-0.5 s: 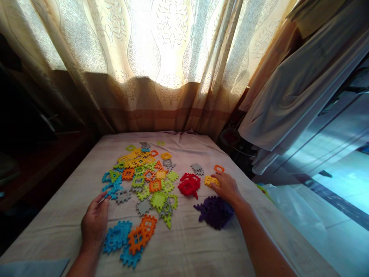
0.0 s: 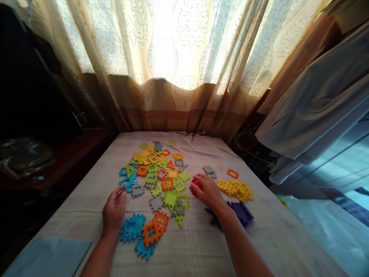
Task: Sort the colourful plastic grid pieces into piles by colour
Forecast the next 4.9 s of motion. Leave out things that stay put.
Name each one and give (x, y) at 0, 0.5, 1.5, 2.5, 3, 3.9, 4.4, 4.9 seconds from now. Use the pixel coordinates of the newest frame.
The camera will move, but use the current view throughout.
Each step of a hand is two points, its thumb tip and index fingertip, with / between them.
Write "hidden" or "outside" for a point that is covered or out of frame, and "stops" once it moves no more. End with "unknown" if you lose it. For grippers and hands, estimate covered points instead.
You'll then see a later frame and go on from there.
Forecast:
red plastic grid pieces: (196, 185) (196, 185) (196, 185) (196, 185) (198, 182) (191, 154) (190, 150) (192, 154)
orange square grid piece: (161, 220) (161, 220) (161, 207) (162, 219) stops
heap of mixed-colour grid pieces: (155, 177) (155, 177) (151, 179) (147, 182) stops
left hand: (125, 192)/(124, 186) (124, 193)/(124, 187) (157, 213)/(160, 198) (156, 212)/(157, 194) stops
right hand: (195, 185)/(192, 178) (173, 200)/(172, 190) (187, 170)/(189, 162) (167, 160)/(167, 158) (194, 192)/(199, 179) (186, 158)/(190, 152) (189, 153)/(192, 146) (206, 168)/(205, 165)

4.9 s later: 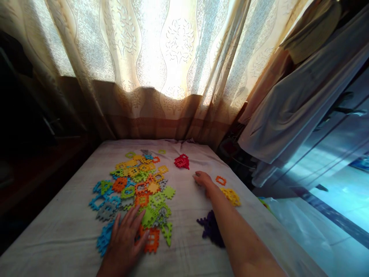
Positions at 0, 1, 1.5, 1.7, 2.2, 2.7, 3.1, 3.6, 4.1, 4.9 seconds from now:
purple plastic grid pieces: (211, 228) (211, 228) (211, 228) (211, 228) (211, 228) (211, 228) (219, 227) (216, 228) (206, 224) (186, 186)
grey plastic grid pieces: (197, 184) (197, 184) (197, 184) (197, 184) (197, 184) (197, 184) (196, 188) (189, 193) (174, 214) hidden
orange window grid piece: hidden hidden (139, 246) (131, 251) stops
left hand: (144, 230)/(146, 211) (138, 239)/(143, 231) (134, 256)/(129, 235) (125, 261)/(119, 241) (126, 264)/(126, 240) (145, 250)/(146, 229) (197, 203)/(195, 187) (190, 197)/(191, 191) (174, 217)/(177, 207) (169, 218)/(171, 209)
right hand: (196, 177)/(195, 174) (176, 233)/(170, 222) (177, 234)/(169, 224) (176, 234)/(169, 224) (176, 236)/(168, 226) (245, 213)/(238, 207) (239, 213)/(233, 208) (227, 214)/(224, 207) (206, 236)/(209, 207) (181, 192)/(191, 178)

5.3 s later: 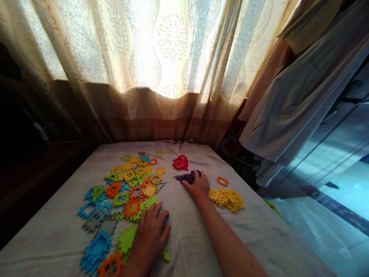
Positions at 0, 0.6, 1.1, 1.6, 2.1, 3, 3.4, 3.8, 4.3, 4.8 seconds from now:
purple plastic grid pieces: (189, 177) (200, 164) (201, 162) (200, 162) (205, 166) stops
grey plastic grid pieces: hidden hidden hidden hidden hidden (160, 220) (162, 217) (163, 216) (165, 215) (167, 214)
solid yellow square piece: (149, 190) (149, 190) (149, 190) (149, 190) (149, 190) (149, 190) (149, 190) (150, 192) (144, 192) (184, 191)
left hand: (164, 225)/(168, 214) (165, 224)/(168, 214) (165, 223)/(167, 213) (165, 224)/(168, 213) (165, 222)/(169, 210) (100, 238)/(103, 226) (100, 236)/(102, 225) (92, 232)/(95, 223) (95, 232)/(96, 224) (96, 231)/(97, 223)
right hand: (184, 181)/(195, 170) (195, 166)/(205, 162) (197, 163)/(206, 158) (197, 165)/(200, 159) (184, 188)/(181, 179) (165, 220)/(164, 208) (170, 216)/(167, 206) (150, 198)/(152, 190) (144, 200)/(146, 193) (189, 187)/(185, 184)

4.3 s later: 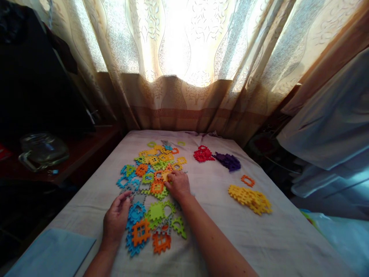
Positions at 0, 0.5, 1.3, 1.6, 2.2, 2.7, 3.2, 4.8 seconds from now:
solid yellow square piece: (166, 176) (203, 182) hidden hidden hidden hidden hidden hidden
heap of mixed-colour grid pieces: (151, 182) (151, 182) (151, 182) (151, 182) (155, 176) (155, 182) (162, 178) (158, 195)
left hand: (129, 199)/(129, 193) (130, 199)/(129, 193) (127, 198)/(127, 193) (138, 171)/(139, 166) (167, 154)/(161, 149) (164, 152)/(162, 149) (178, 148)/(173, 144) (154, 248)/(160, 218)
right hand: (166, 183)/(168, 177) (209, 179)/(205, 176) (220, 181)/(216, 178) (203, 185)/(199, 184) (203, 184)/(199, 183) (202, 184)/(198, 183) (203, 184)/(198, 184) (204, 194)/(200, 191)

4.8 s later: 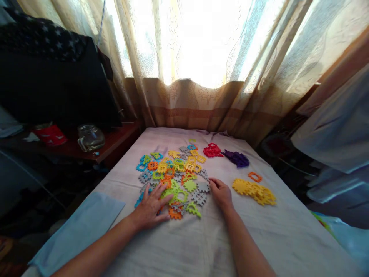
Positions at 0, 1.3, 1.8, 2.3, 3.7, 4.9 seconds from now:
yellow square frame piece: hidden (190, 165) (224, 163) (250, 176) hidden hidden
orange square grid piece: (175, 213) (175, 199) (175, 199) (175, 199) (173, 201) (219, 166)
left hand: (168, 215)/(173, 195) (141, 169)/(142, 168) stops
right hand: (211, 181)/(207, 179) (191, 168)/(192, 165) (227, 165)/(225, 168) (254, 176)/(253, 180) (169, 206)/(173, 196) (223, 170)/(223, 168)

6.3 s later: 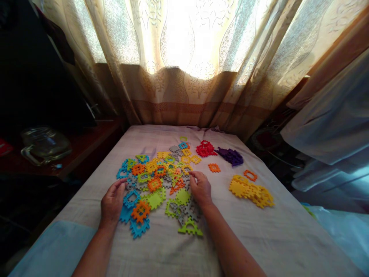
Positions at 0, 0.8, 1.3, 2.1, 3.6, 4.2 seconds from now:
orange triangular grid piece: (178, 186) (177, 186) (173, 187) (212, 170) (212, 170) hidden
small orange grid piece: hidden hidden hidden (180, 180) (182, 173) (210, 169)
right hand: (192, 177)/(187, 174) (177, 188)/(178, 183) (173, 191)/(176, 185) (211, 172)/(217, 168) (184, 176)/(183, 177) (216, 169)/(216, 169)

